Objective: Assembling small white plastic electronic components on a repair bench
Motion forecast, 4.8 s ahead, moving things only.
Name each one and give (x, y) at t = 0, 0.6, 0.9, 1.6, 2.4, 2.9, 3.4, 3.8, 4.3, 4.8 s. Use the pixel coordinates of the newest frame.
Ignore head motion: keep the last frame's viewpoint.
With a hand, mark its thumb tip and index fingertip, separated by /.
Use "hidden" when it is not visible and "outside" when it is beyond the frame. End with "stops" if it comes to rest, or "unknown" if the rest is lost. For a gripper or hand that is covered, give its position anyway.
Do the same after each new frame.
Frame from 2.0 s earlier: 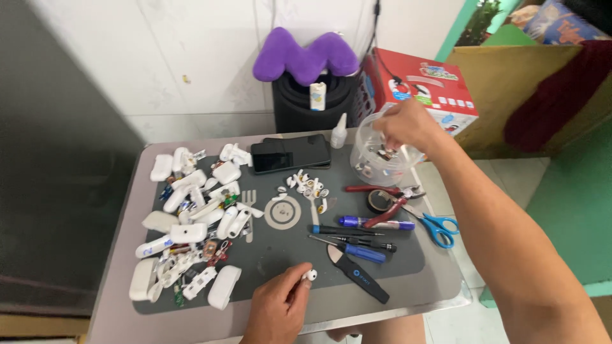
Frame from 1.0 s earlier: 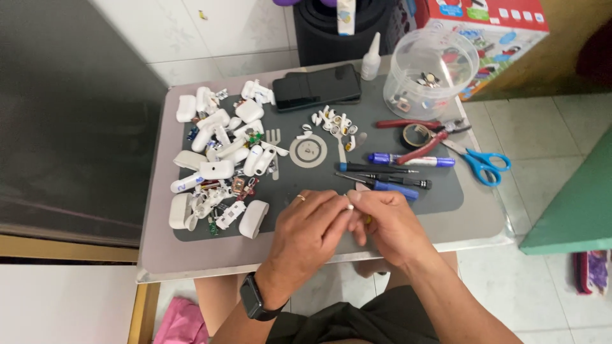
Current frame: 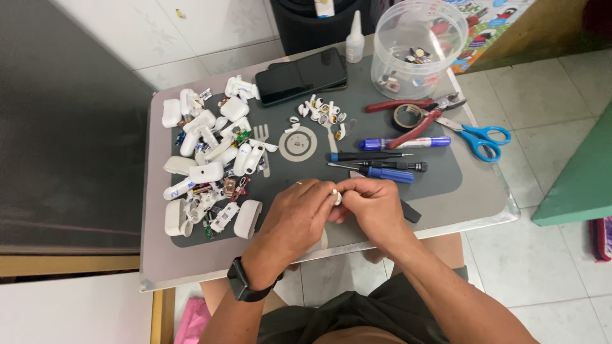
black-handled pry knife: (405, 210) (405, 210) (405, 210) (392, 208) (353, 205) (359, 207) (348, 204) (372, 209) (363, 208) (372, 211)
white earbud: (337, 197) (335, 195) (339, 217) (337, 201) (337, 199) (339, 199) (340, 204) (345, 202) (343, 203) (345, 198)
left hand: (335, 196)/(337, 191) (339, 196)/(339, 193) (335, 216)/(337, 218) (334, 201)/(336, 197) (339, 199)/(338, 199) (340, 199)/(340, 197) (342, 205)/(343, 207) (344, 206)/(346, 199) (353, 209)/(342, 191) (349, 202)/(352, 192)
right hand: (347, 197)/(331, 191) (341, 203)/(331, 191) (373, 212)/(353, 198) (391, 221)/(402, 216) (364, 218)/(356, 200) (364, 215)/(358, 202) (361, 220)/(356, 205) (372, 217)/(364, 202) (369, 220)/(364, 211) (374, 220)/(369, 215)

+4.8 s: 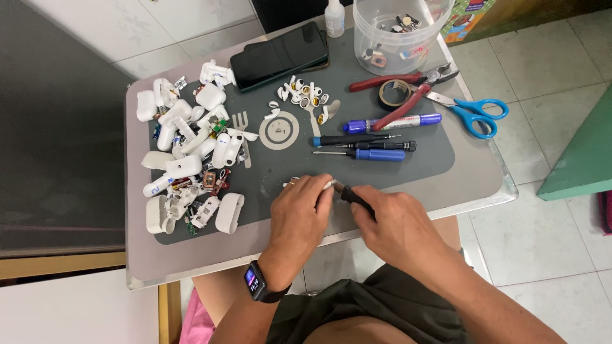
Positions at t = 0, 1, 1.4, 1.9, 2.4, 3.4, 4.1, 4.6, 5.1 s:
black-handled pry knife: (355, 198) (367, 187) (360, 189) (358, 198) (366, 205) (355, 194) (345, 191) (338, 187) (338, 186)
white earbud: (292, 181) (298, 182) (325, 195) (324, 191) (324, 191) (297, 201) (305, 184) (311, 177) (314, 185)
white earbud: (329, 184) (265, 169) stops
left hand: (332, 189)/(334, 178) (298, 186)/(303, 172) (322, 194)/(333, 182) (317, 197)/(324, 192) (310, 204)/(309, 205) (298, 199)/(306, 204) (314, 190)/(304, 209) (316, 178)/(306, 205) (322, 192)/(320, 176)
right hand: (358, 206)/(353, 202) (360, 190)/(359, 179) (355, 196)/(350, 187) (359, 206)/(354, 192) (368, 210)/(361, 198) (355, 199)/(349, 184) (345, 199)/(343, 184) (342, 195)/(338, 182) (342, 195)/(340, 181)

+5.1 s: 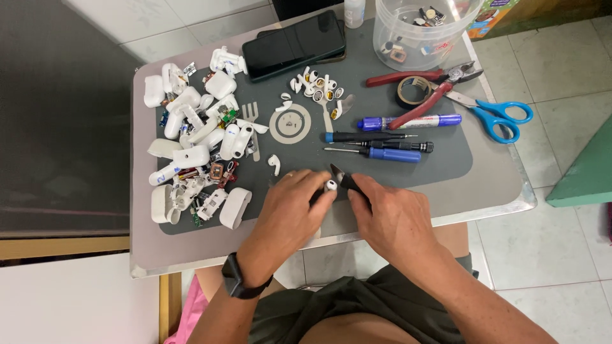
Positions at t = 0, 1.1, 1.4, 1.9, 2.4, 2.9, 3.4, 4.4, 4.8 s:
black-handled pry knife: (351, 185) (350, 184) (359, 186) (351, 185) (357, 180) (351, 175) (367, 173) (353, 168) (346, 170)
white earbud: (330, 185) (339, 185) (331, 175) (331, 176) (332, 172) (330, 165) (338, 167) (341, 156) (339, 162)
left hand: (334, 192)/(332, 175) (338, 189)/(336, 180) (327, 179)/(331, 173) (328, 177)/(330, 178) (331, 177)/(333, 169) (335, 168)/(335, 160) (337, 165)/(336, 167) (345, 164)/(336, 166) (342, 167)/(335, 171)
right hand: (354, 195)/(353, 181) (355, 197)/(353, 183) (359, 194)/(358, 180) (355, 194)/(353, 181) (357, 191)/(359, 181) (357, 186)/(357, 183) (363, 182)/(364, 180) (356, 183)/(367, 183) (356, 191)/(362, 188)

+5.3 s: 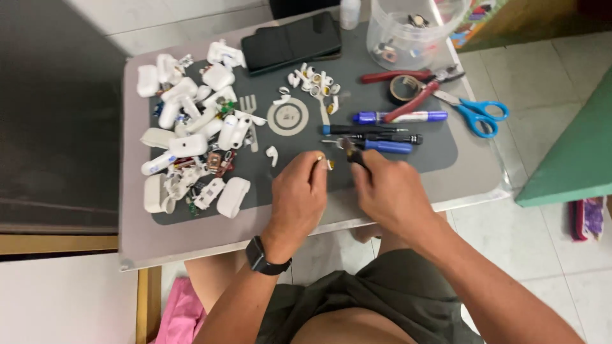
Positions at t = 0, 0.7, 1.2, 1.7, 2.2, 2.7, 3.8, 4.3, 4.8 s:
black-handled pry knife: (355, 156) (366, 161) (403, 160) (406, 160) (399, 157) (408, 160) (363, 168) stops
white earbud: (326, 162) (345, 167) (349, 174) (300, 85) (295, 101) stops
white earbud: (273, 155) (273, 155) (273, 155) (273, 155) (320, 148) outside hidden hidden hidden
white charging case shell: (233, 197) (233, 197) (233, 197) (233, 197) (233, 197) (233, 197) (237, 192) (265, 190) (279, 182)
left hand: (324, 161)/(324, 160) (342, 157)/(342, 139) (348, 176)/(351, 167) (303, 95)/(302, 75) (323, 152)/(321, 156) (369, 56)/(362, 63) (241, 210)/(222, 195) (257, 203)/(252, 186) (278, 197)/(275, 173)
right hand: (356, 170)/(370, 176) (365, 167)/(377, 191) (398, 151)/(390, 169) (403, 157)/(394, 169) (396, 158)/(387, 171) (405, 155)/(393, 168) (358, 172)/(364, 156) (322, 183)/(316, 176) unknown

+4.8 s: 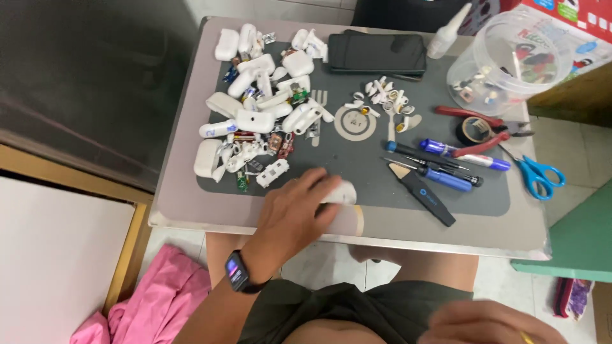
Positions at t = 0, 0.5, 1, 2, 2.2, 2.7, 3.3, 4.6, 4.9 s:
white charging case shell: (339, 194) (319, 180) (322, 180) (312, 180) (313, 181) (321, 185) (314, 177) (306, 168) (306, 168)
left hand: (334, 208)/(338, 184) (325, 189)/(316, 168) (327, 186)/(320, 170) (307, 190)/(308, 171) (306, 192)/(311, 173) (327, 192)/(318, 175) (342, 200)/(343, 194) (330, 190)/(333, 189) (328, 191)/(332, 190)

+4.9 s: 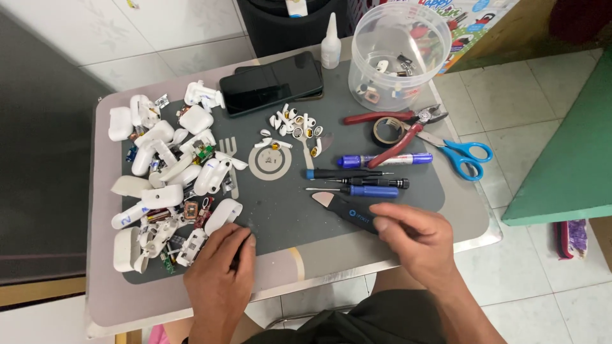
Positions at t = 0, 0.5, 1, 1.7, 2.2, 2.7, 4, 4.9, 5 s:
black-handled pry knife: (352, 211) (341, 205) (359, 194) (382, 211) (383, 206) (386, 218) stops
white charging case shell: (223, 216) (223, 216) (223, 216) (226, 217) (245, 218) (266, 226) (211, 258) stops
blue-handled screwdriver: (368, 191) (368, 191) (377, 182) (387, 191) stops
white plastic case insert: (140, 108) (140, 108) (140, 108) (140, 108) (140, 108) (140, 108) (140, 108) (143, 93) (134, 87)
left hand: (244, 236)/(248, 234) (242, 236)/(247, 235) (241, 238)/(245, 235) (219, 242)/(209, 232) (234, 239)/(222, 224) (250, 247)/(248, 232) (128, 191)/(125, 175) (152, 96)/(145, 79) (139, 88)/(134, 69)
right hand: (381, 224)/(370, 212) (353, 219)/(345, 212) (370, 205)/(369, 201) (391, 225)/(390, 213) (393, 223)/(390, 191) (285, 249)/(278, 229) (287, 253)/(283, 243) (287, 246)/(283, 238) (288, 246)/(284, 237)

